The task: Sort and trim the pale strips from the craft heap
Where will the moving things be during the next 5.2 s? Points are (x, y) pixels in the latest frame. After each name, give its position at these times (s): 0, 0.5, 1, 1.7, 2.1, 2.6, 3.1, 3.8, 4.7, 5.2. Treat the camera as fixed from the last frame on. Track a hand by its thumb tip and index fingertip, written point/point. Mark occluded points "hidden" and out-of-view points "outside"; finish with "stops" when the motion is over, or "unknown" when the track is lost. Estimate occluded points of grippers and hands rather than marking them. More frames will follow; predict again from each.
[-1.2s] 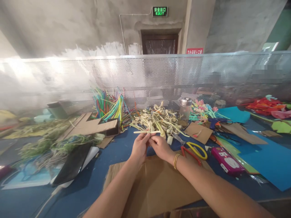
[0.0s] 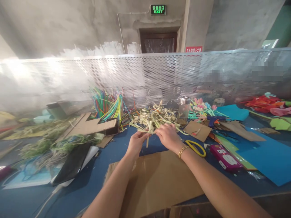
left hand: (151, 134)/(149, 132) (149, 133)/(146, 129) (147, 133)/(143, 130) (147, 133)/(147, 131) (151, 134)/(149, 135) (151, 134)/(150, 137) (150, 134)/(151, 131) (150, 131)/(149, 132) (156, 137)/(155, 141) (152, 137)/(152, 143)
right hand: (157, 132)/(156, 135) (149, 139)/(151, 144) (147, 142)/(148, 148) (155, 132)/(155, 138) (152, 134)/(154, 142) (151, 136)/(152, 131) (155, 131)/(154, 131) (153, 132)/(154, 134) (156, 129)/(157, 133) (149, 136)/(149, 137)

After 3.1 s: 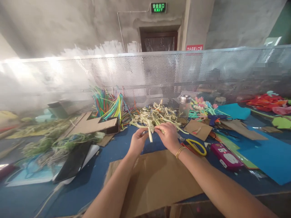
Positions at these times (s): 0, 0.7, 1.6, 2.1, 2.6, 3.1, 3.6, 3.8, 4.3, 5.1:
left hand: (151, 133)/(151, 130) (150, 130)/(150, 131) (156, 136)/(155, 140) (152, 136)/(152, 142) (147, 130)/(148, 129) (150, 130)/(147, 127) (150, 131)/(147, 127) (148, 130)/(145, 128) (148, 129)/(145, 128) (150, 130)/(149, 130)
right hand: (155, 130)/(154, 130) (153, 132)/(154, 133) (156, 128)/(157, 132) (149, 135)/(149, 136) (149, 134)/(149, 132) (150, 135)/(150, 139) (152, 133)/(153, 134) (153, 132)/(152, 129) (152, 132)/(151, 134) (152, 132)/(153, 133)

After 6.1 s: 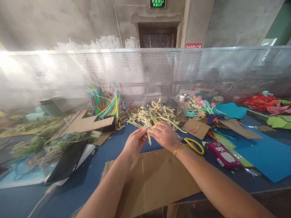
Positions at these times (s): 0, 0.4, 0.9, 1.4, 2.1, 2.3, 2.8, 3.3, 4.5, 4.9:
left hand: (148, 130)/(147, 131) (149, 131)/(149, 128) (148, 133)/(145, 129) (152, 132)/(151, 131) (149, 131)/(149, 132) (150, 130)/(148, 132) (150, 130)/(148, 127) (146, 127)/(144, 130) (146, 128)/(143, 126) (148, 129)/(143, 128)
right hand: (150, 135)/(148, 133) (149, 131)/(150, 135) (148, 135)/(151, 135) (151, 128)/(153, 132) (150, 131)/(151, 134) (150, 131)/(151, 135) (149, 130)/(150, 133) (151, 132)/(148, 124) (150, 134)/(147, 130) (150, 133)/(148, 133)

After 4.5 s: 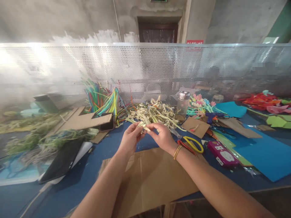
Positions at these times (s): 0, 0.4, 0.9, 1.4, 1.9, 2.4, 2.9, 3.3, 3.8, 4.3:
left hand: (144, 126)/(142, 124) (146, 127)/(141, 126) (151, 130)/(145, 128) (146, 127)/(141, 127) (149, 128)/(144, 128) (150, 129)/(147, 129) (153, 131)/(150, 131) (149, 128)/(145, 129) (149, 130)/(146, 129) (150, 130)/(148, 129)
right hand: (148, 132)/(146, 128) (149, 131)/(146, 131) (149, 128)/(148, 129) (146, 133)/(144, 131) (148, 129)/(149, 132) (151, 132)/(153, 135) (153, 133)/(156, 136) (150, 130)/(151, 132) (149, 130)/(150, 130) (151, 129)/(152, 130)

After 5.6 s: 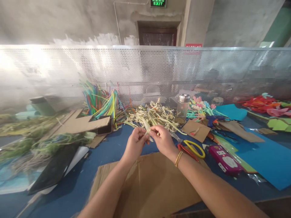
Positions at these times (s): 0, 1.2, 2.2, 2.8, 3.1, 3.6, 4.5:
pale husk strip bundle: (148, 130) (151, 136) (146, 133) (147, 132) (147, 132) (149, 135) (145, 129)
left hand: (151, 135)/(146, 134) (156, 143)/(152, 142) (152, 136)/(147, 137) (153, 138)/(149, 143) (152, 135)/(152, 140) (155, 141)/(154, 145) (143, 130)/(141, 130)
right hand: (150, 132)/(148, 132) (151, 133)/(153, 136) (149, 133)/(150, 135) (152, 129)/(153, 132) (150, 131)/(150, 135) (150, 133)/(151, 135) (147, 133)/(149, 142)

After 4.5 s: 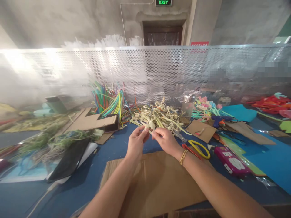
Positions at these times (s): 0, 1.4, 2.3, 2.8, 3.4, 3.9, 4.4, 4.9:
left hand: (149, 128)/(146, 128) (145, 126)/(147, 126) (156, 131)/(157, 133) (154, 131)/(152, 132) (151, 129)/(149, 131) (153, 131)/(150, 132) (152, 130)/(151, 133) (149, 130)/(147, 133)
right hand: (153, 132)/(154, 140) (146, 141)/(150, 149) (159, 125)/(157, 129) (156, 129)/(159, 136) (154, 132)/(153, 130) (150, 135)/(151, 133) (151, 134)/(152, 133) (150, 134)/(152, 135)

